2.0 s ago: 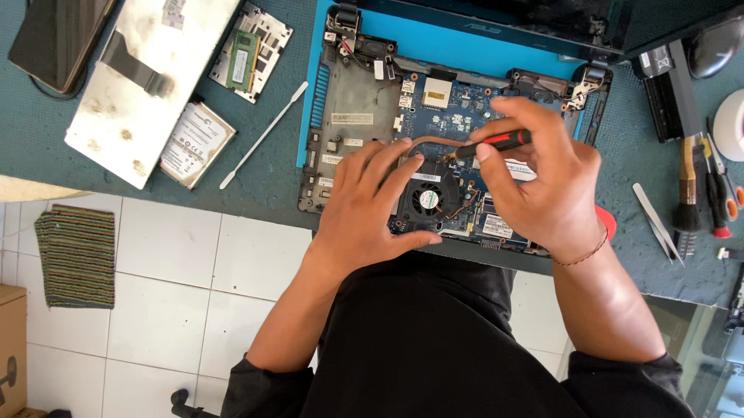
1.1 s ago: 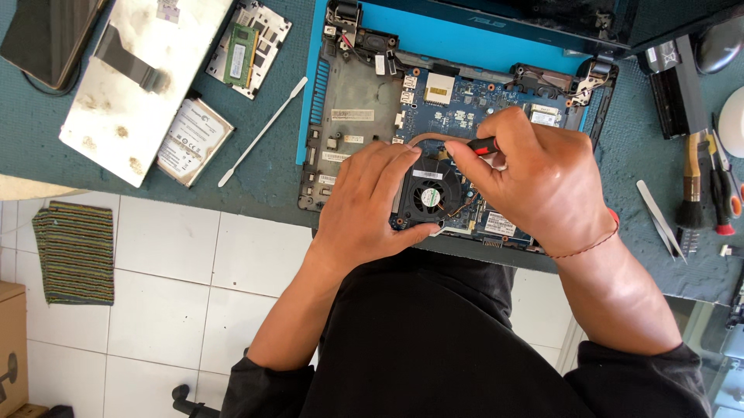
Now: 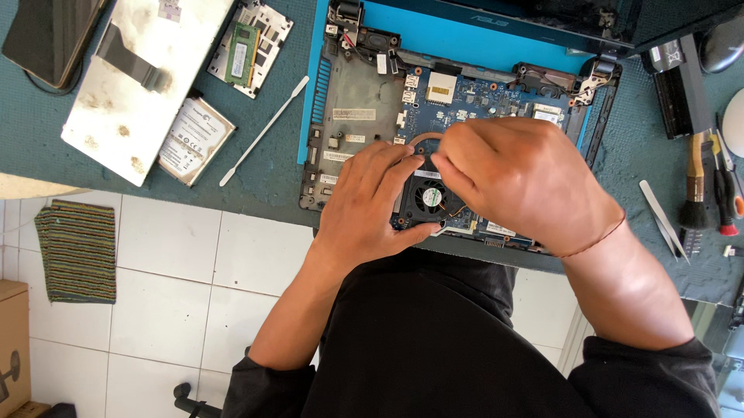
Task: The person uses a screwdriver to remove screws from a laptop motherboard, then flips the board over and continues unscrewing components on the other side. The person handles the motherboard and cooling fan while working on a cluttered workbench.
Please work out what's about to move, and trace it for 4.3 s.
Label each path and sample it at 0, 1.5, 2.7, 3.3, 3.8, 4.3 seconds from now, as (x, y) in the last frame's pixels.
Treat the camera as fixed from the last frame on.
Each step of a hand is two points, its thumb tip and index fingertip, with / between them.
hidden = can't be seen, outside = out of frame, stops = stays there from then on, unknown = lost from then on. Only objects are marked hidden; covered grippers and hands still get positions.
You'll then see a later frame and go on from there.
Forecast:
black and red screwdriver: hidden hidden (462, 152) (461, 151) (474, 145) (476, 145)
right hand: (438, 151)/(466, 163) (439, 166)/(448, 137) (445, 151)/(470, 140) (476, 150)/(460, 136) (449, 146)/(476, 131) (472, 141)/(476, 138)

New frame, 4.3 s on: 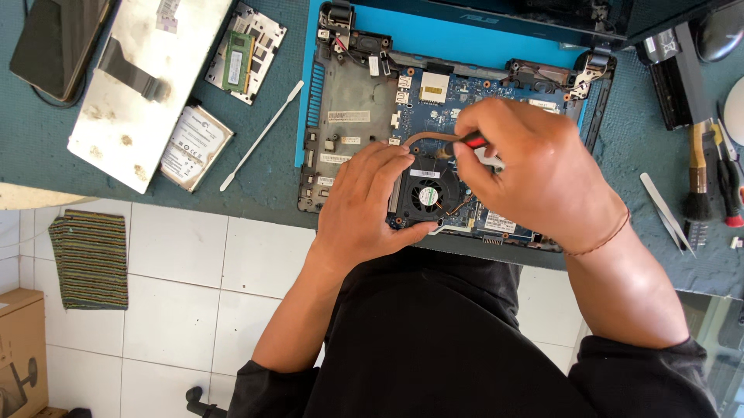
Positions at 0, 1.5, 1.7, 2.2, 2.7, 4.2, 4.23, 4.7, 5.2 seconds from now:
black and red screwdriver: (467, 143) (516, 212) (515, 223) (518, 246) (498, 243) (466, 215) (465, 215) (473, 193) (427, 216)
left hand: (437, 222)/(411, 160) (440, 246)/(438, 243) (456, 260)/(461, 260) (469, 275)/(465, 265) (445, 254)/(441, 236) (420, 227)/(417, 209) (419, 227)/(416, 209) (415, 231)/(406, 182) (391, 221)/(404, 186)
right hand: (463, 139)/(467, 136) (537, 204)/(562, 202) (532, 221)/(558, 219) (528, 247)/(558, 248) (512, 237)/(530, 233) (479, 206)/(487, 205) (479, 206)/(486, 205) (470, 198)/(506, 165) (420, 212)/(420, 196)

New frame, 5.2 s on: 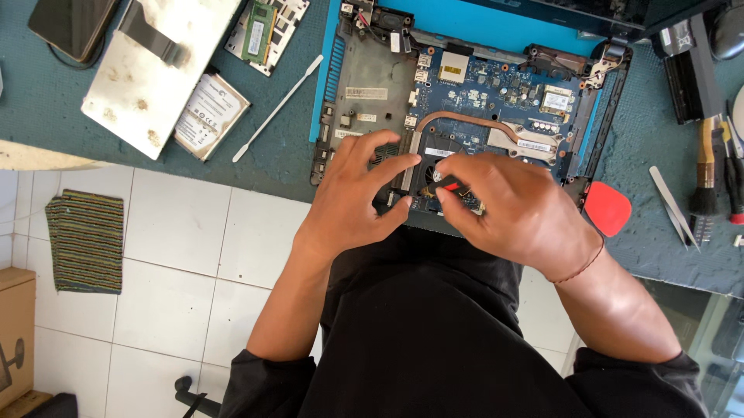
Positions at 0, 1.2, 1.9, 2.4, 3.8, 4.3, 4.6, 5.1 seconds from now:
left hand: (404, 196)/(420, 160) (414, 202)/(415, 159) (418, 204)/(414, 160) (418, 204)/(415, 160) (396, 187)/(415, 158) (390, 183)/(414, 157) stops
right hand: (439, 181)/(441, 163) (420, 187)/(432, 180) (414, 196)/(435, 179) (419, 193)/(441, 182) (415, 201)/(433, 181) (441, 187)/(427, 189) (443, 187)/(429, 188) (424, 196)/(436, 182)

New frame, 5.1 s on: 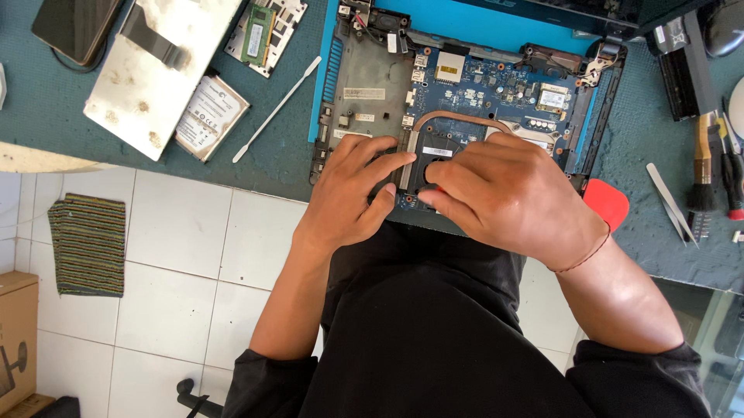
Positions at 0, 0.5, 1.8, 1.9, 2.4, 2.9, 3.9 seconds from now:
black and red screwdriver: hidden hidden (525, 205) (527, 209) (523, 229) (531, 238) (586, 199)
left hand: (388, 181)/(411, 155) (390, 183)/(411, 156) (472, 224)/(474, 216) (471, 224)/(475, 219) (500, 236)/(500, 229) (507, 241)/(507, 232) (507, 211)/(518, 206)
right hand: (422, 193)/(434, 179) (438, 192)/(421, 193) (548, 195)/(558, 193) (549, 199)/(563, 198) (524, 228)/(544, 224) (533, 241)/(553, 233) (594, 202)/(649, 181)

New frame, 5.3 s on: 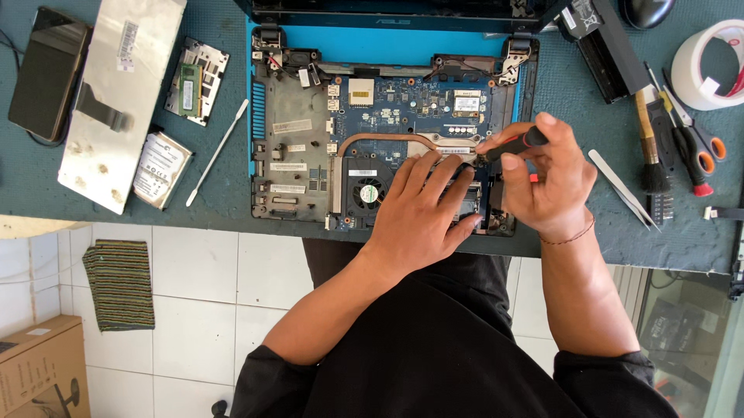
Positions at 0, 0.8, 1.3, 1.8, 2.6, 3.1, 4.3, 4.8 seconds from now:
right hand: (508, 157)/(544, 115) (498, 144)/(510, 139) (487, 144)/(512, 154) (477, 160)/(505, 141) (485, 151)/(498, 136) (497, 148)/(500, 145) (509, 145)/(507, 136) (510, 138)/(515, 130)

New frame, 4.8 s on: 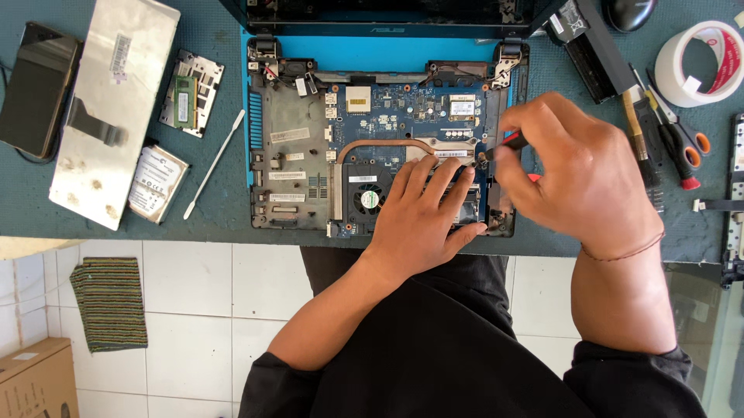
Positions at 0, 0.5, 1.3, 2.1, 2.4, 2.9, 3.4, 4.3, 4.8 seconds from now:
black and red screwdriver: (511, 143) (509, 146) (511, 144) (510, 146) (509, 151) (514, 144) (547, 150) (519, 169) (520, 167)
left hand: (487, 227)/(467, 172) (485, 227)/(467, 172) (485, 227)/(467, 172) (483, 226)/(471, 177) (484, 226)/(471, 177) (484, 226)/(471, 176) (467, 208)/(456, 180) (459, 213)/(457, 203) (457, 208)/(452, 198)
right hand: (508, 139)/(513, 131) (486, 151)/(508, 132) (487, 146)/(511, 124) (512, 149)/(507, 137) (523, 152)/(506, 142) (528, 146)/(519, 128) (560, 131)/(572, 117) (532, 151)/(544, 141) (535, 156)/(551, 137)

